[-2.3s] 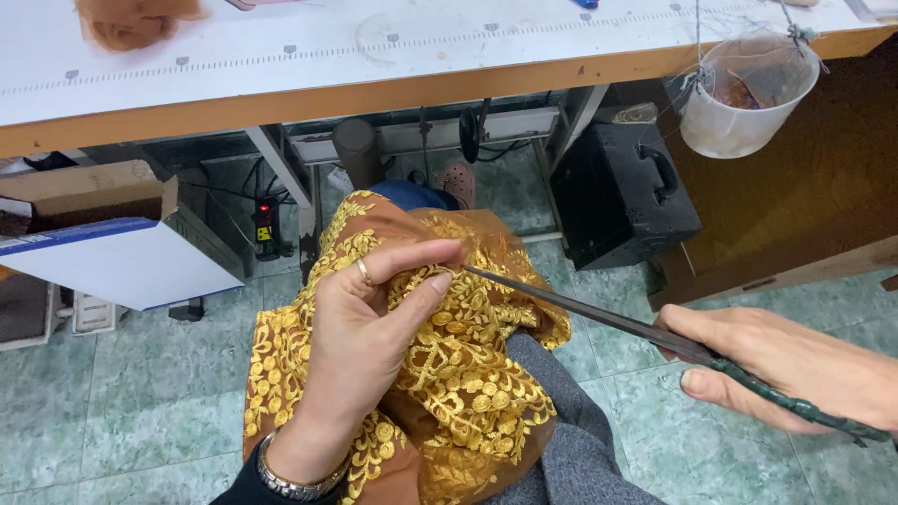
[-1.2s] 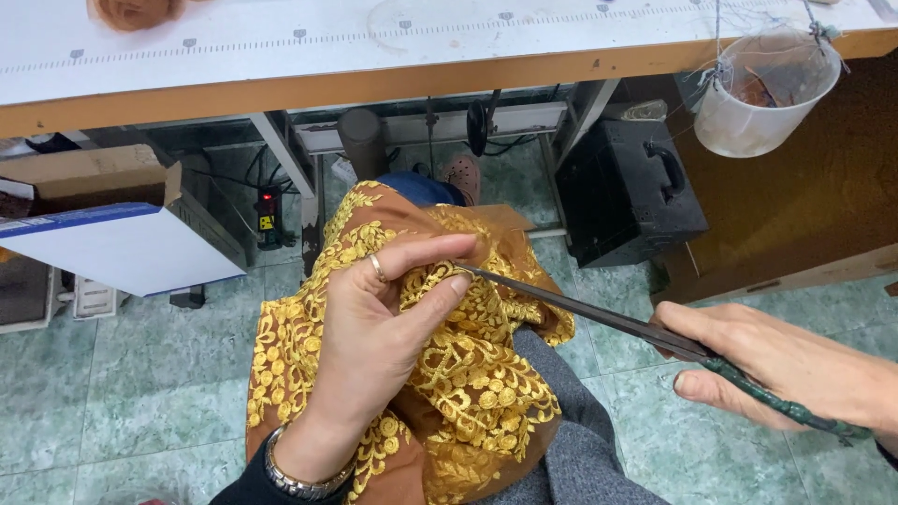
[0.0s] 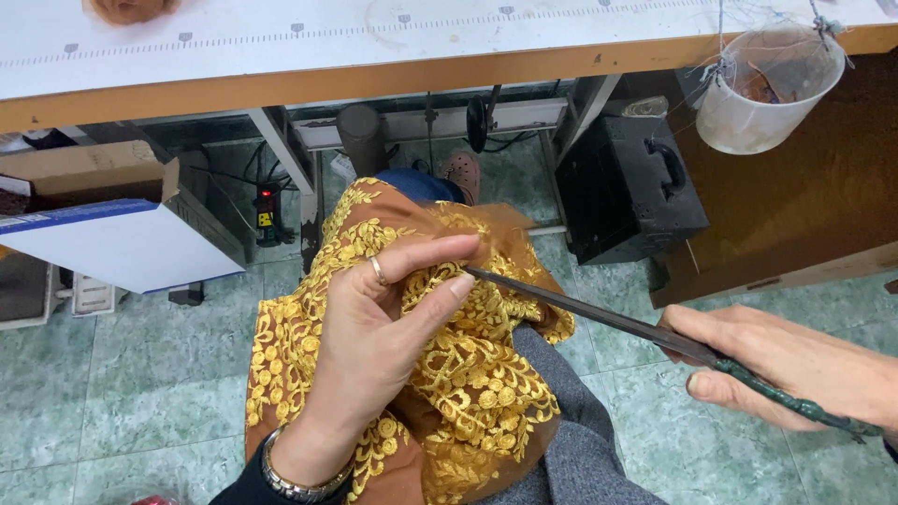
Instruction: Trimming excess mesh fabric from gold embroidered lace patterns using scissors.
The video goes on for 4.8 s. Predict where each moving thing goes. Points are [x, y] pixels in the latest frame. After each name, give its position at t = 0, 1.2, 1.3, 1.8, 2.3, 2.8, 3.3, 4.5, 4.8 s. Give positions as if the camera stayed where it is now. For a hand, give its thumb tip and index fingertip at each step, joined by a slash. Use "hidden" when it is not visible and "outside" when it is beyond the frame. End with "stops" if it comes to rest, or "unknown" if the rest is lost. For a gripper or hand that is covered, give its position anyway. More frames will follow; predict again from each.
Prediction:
left hand: [469, 282]/[476, 240] [469, 293]/[479, 251] [468, 293]/[480, 250] [470, 310]/[491, 262] [470, 310]/[490, 266] [477, 305]/[482, 250] [456, 283]/[471, 255] [468, 294]/[472, 255] [469, 306]/[486, 267]
right hand: [675, 381]/[700, 373] [673, 383]/[691, 378] [680, 383]/[686, 375] [682, 392]/[698, 380] [690, 391]/[708, 376] [675, 382]/[698, 373] [676, 376]/[696, 367] [682, 381]/[701, 378] [702, 393]/[712, 377]

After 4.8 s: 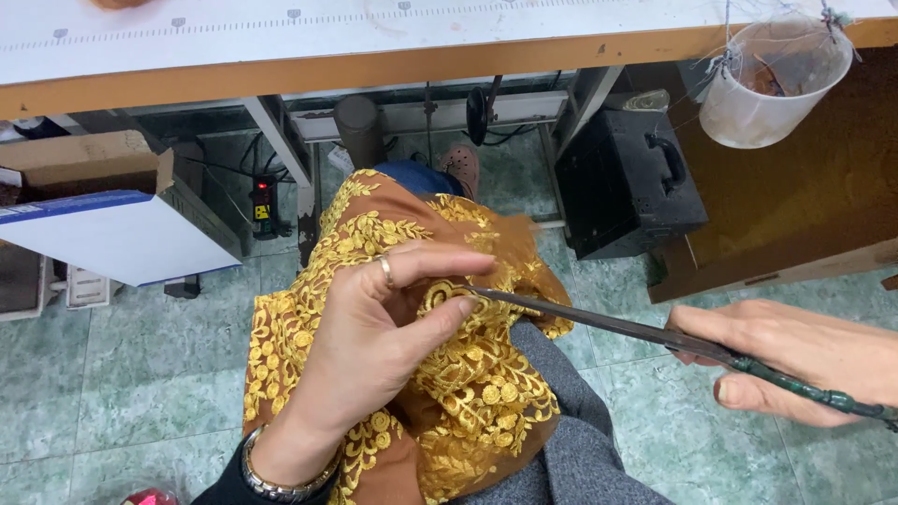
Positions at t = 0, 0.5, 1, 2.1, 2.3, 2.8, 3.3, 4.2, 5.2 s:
large scissors with green-wrapped handles: [683, 339] [688, 340] [695, 345] [524, 250] [529, 237] [629, 216] [535, 223] [582, 184] [554, 202]
brown mesh fabric with gold embroidery: [414, 339] [414, 341] [415, 342] [415, 331] [414, 330] [446, 338] [418, 337] [424, 331] [423, 339]
left hand: [470, 302]/[488, 261] [472, 315]/[502, 280] [477, 320]/[506, 288] [505, 326]/[515, 279] [503, 336]/[502, 298] [495, 396]/[441, 372] [460, 309]/[466, 272] [414, 233]/[409, 219] [448, 281]/[487, 267]
right hand: [704, 390]/[714, 373] [703, 390]/[717, 373] [707, 390]/[727, 373] [512, 313]/[534, 296] [518, 308]/[529, 294] [575, 326]/[609, 328] [511, 292]/[543, 292] [534, 264]/[559, 256] [517, 264]/[536, 259]

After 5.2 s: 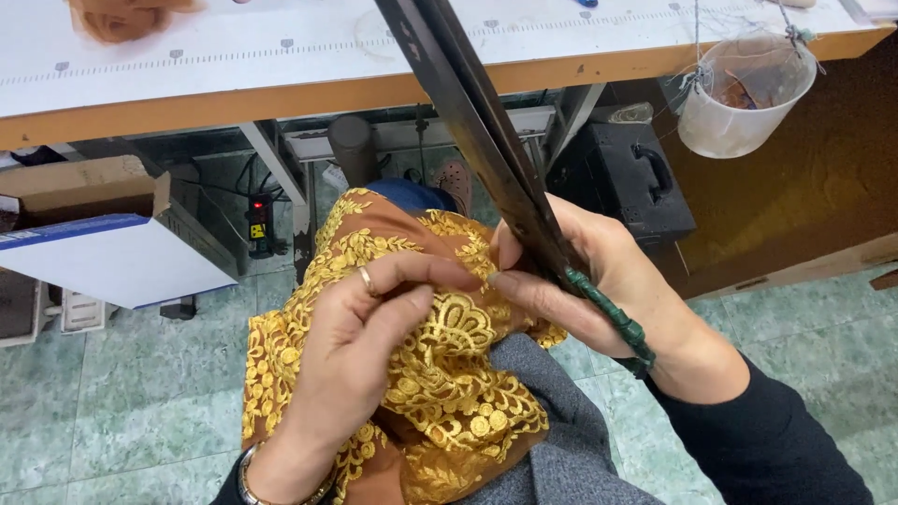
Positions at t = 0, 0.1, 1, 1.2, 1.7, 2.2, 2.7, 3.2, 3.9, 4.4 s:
large scissors with green-wrapped handles: [526, 217] [522, 211] [523, 212] [518, 214] [652, 346] [654, 349] [648, 344] [651, 344] [662, 350] [665, 352]
left hand: [429, 294]/[466, 280] [454, 301]/[463, 272] [471, 310]/[473, 278] [468, 304]/[466, 280] [436, 290]/[431, 252] [445, 288]/[441, 253] [445, 292]/[442, 253] [449, 292]/[442, 251] [459, 318]/[466, 273] [462, 329]/[476, 285]
right hand: [494, 276]/[512, 271] [494, 278]/[510, 271] [495, 272]/[510, 265] [496, 272]/[509, 266] [654, 387]/[661, 377] [650, 387]/[675, 385] [644, 386]/[671, 377] [645, 383]/[671, 378] [707, 396]/[649, 323] [686, 401]/[696, 383]

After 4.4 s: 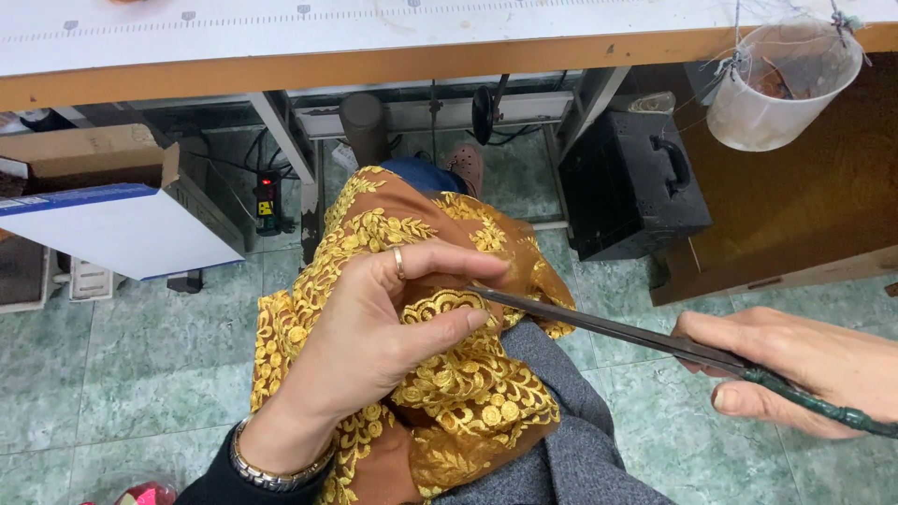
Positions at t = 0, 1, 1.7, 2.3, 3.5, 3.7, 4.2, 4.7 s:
large scissors with green-wrapped handles: [688, 348] [694, 353] [693, 355] [695, 357] [687, 352] [690, 353] [693, 361] [698, 364]
left hand: [486, 315]/[503, 270] [491, 332]/[514, 290] [492, 333]/[512, 289] [493, 329]/[506, 282] [499, 339]/[515, 291] [502, 341]/[518, 294] [504, 348]/[521, 301] [502, 361]/[528, 311]
right hand: [709, 399]/[717, 381] [715, 406]/[711, 385] [716, 409]/[713, 387] [715, 403]/[714, 390] [719, 404]/[710, 385] [719, 405]/[712, 387] [717, 407]/[710, 394] [729, 413]/[730, 400]

